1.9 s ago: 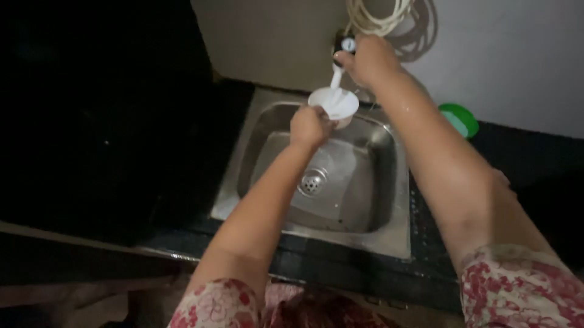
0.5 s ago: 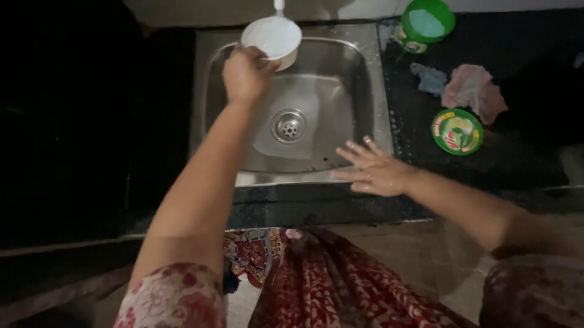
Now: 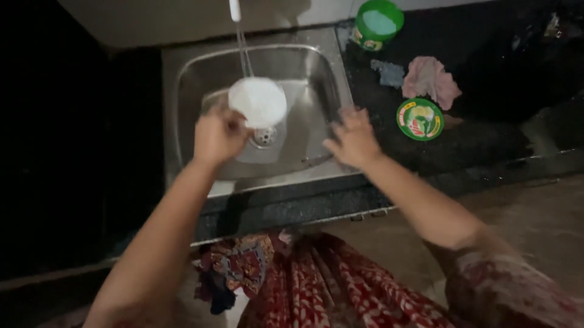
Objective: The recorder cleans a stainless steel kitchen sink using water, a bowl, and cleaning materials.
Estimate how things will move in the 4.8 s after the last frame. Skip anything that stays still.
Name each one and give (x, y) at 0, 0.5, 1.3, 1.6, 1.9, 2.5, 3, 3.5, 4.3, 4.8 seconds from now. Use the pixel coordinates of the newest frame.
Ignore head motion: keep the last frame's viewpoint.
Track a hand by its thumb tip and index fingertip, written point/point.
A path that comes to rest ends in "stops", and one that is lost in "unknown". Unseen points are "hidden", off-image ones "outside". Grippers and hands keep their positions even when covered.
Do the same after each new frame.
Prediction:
white plastic bowl: (257, 102) (297, 165) (239, 45) (228, 28) (230, 31) (229, 36) (216, 30) (226, 65) (184, 71) (210, 60)
left hand: (252, 133)/(242, 120) (283, 187)/(281, 172) (242, 60)/(228, 60) (232, 48)/(218, 47) (233, 51)/(218, 47) (229, 43)/(212, 40) (218, 51)/(205, 44) (227, 94)/(220, 71) (191, 91)/(171, 85) (219, 74)/(203, 74)
right hand: (328, 146)/(330, 128) (311, 180)/(312, 166) (337, 157)/(352, 125) (323, 104)/(338, 73) (307, 58)/(319, 31) (295, 23)/(292, 11) (278, 83)/(276, 71) (289, 90)/(288, 99) (175, 163)/(178, 158) outside

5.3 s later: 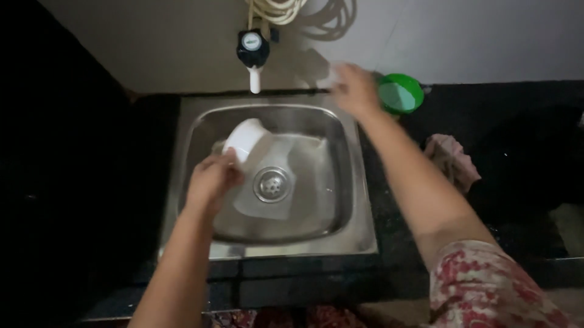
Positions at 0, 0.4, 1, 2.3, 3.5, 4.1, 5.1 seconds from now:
white plastic bowl: (247, 144) (212, 177) (192, 217) (183, 210) (179, 209) (171, 212) (151, 226)
blue-grey scrubbing pad: (405, 141) (405, 140) (403, 72) hidden hidden hidden hidden
left hand: (230, 151)/(232, 159) (190, 191)/(212, 186) (209, 239)/(202, 242) (196, 233)/(182, 231) (190, 231)/(176, 230) (187, 233)/(174, 234) (168, 245)/(155, 243)
right hand: (329, 81)/(335, 63) (402, 162)/(400, 141) (398, 84)/(402, 70) (250, 236)/(258, 230) (335, 183)/(332, 181) (335, 168)/(335, 164) (203, 241)/(183, 224)

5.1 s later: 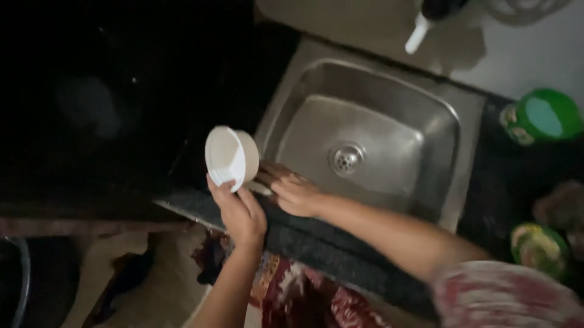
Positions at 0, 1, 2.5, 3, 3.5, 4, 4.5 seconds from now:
white plastic bowl: (232, 159) (240, 164) (247, 159) (248, 156) (244, 156) (246, 162) (248, 166)
left hand: (242, 186)/(230, 178) (248, 190)/(236, 186) (252, 184)/(241, 181) (252, 182)/(242, 180) (246, 183)/(236, 180) (248, 189)/(236, 186) (254, 191)/(242, 189)
right hand: (270, 196)/(257, 169) (377, 87)/(379, 76) (313, 139)/(307, 130) (299, 126)/(300, 112) (363, 217)/(361, 214) (404, 223)/(409, 219) (439, 145)/(450, 113)

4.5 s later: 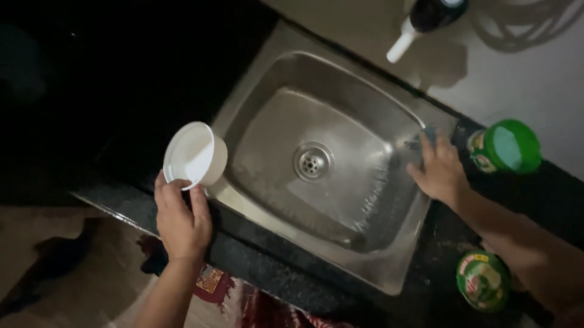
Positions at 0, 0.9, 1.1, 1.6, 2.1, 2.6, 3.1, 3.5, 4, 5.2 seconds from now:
white plastic bowl: (194, 156) (189, 156) (192, 157) (196, 154) (201, 151) (198, 151) (193, 142) (195, 142) (196, 144) (206, 145)
blue-grey scrubbing pad: (423, 139) (442, 144) (452, 131) (401, 117) (396, 114) (371, 121) (379, 127) (323, 102) (299, 99) (278, 164)
left hand: (198, 186)/(184, 182) (189, 188)/(176, 183) (191, 188)/(178, 182) (196, 186)/(184, 181) (199, 183)/(189, 180) (193, 180)/(184, 177) (188, 173)/(181, 170) (190, 172)/(182, 169) (190, 175)/(183, 170) (205, 179)/(195, 171)
right hand: (404, 161)/(419, 130) (417, 150)/(447, 138) (419, 142)/(448, 135) (402, 137)/(392, 124) (396, 146)/(383, 123) (385, 137)/(366, 119) (335, 133)/(335, 122) (317, 118)/(328, 100) (303, 104)/(304, 91) (293, 176)/(286, 175)

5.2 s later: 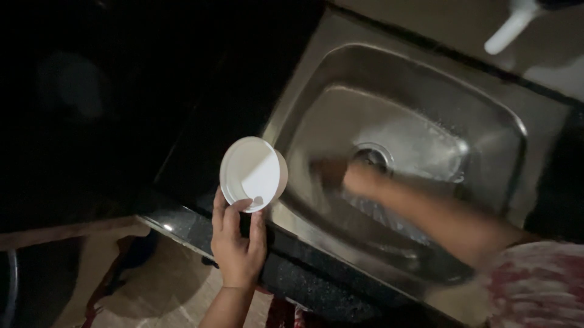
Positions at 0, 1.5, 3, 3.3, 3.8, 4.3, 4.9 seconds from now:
white plastic bowl: (254, 174) (243, 170) (241, 174) (233, 173) (235, 174) (240, 169) (239, 171)
blue-grey scrubbing pad: (322, 170) (335, 131) hidden (464, 96) (417, 72) hidden hidden
left hand: (257, 210)/(246, 202) (250, 207)/(238, 200) (244, 210)/(232, 202) (244, 210)/(232, 203) (242, 211)/(230, 203) (243, 205)/(233, 198) (240, 204)/(233, 200)
right hand: (339, 183)/(331, 181) (342, 146)/(336, 140) (372, 106)/(359, 75) (442, 134)/(435, 98) (411, 102)/(405, 77) (352, 53)/(385, 66) (365, 40)/(342, 41)

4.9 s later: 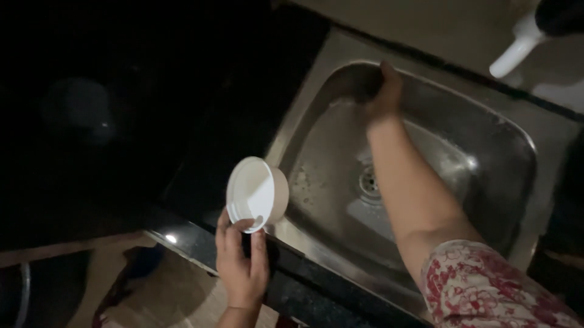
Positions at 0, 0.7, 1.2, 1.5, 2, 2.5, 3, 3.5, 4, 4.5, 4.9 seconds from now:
white plastic bowl: (256, 193) (249, 198) (248, 196) (252, 204) (257, 205) (258, 203) (260, 203) (258, 202) (256, 201) (259, 208) (259, 203)
blue-grey scrubbing pad: hidden hidden (409, 278) (275, 197) (346, 183) (416, 169) (485, 155) hidden hidden hidden (445, 215)
left hand: (257, 228)/(249, 222) (242, 232)/(238, 223) (245, 232)/(238, 225) (249, 240)/(238, 230) (256, 239)/(245, 233) stops
right hand: (381, 62)/(357, 61) (279, 218)/(292, 214) (408, 294)/(399, 281) (283, 213)/(288, 211) (502, 236)/(501, 221) (454, 264)/(447, 256) (471, 207)/(466, 188) (450, 248)/(443, 239) (395, 246)/(381, 237) (395, 250)/(394, 249) (441, 220)/(445, 220)

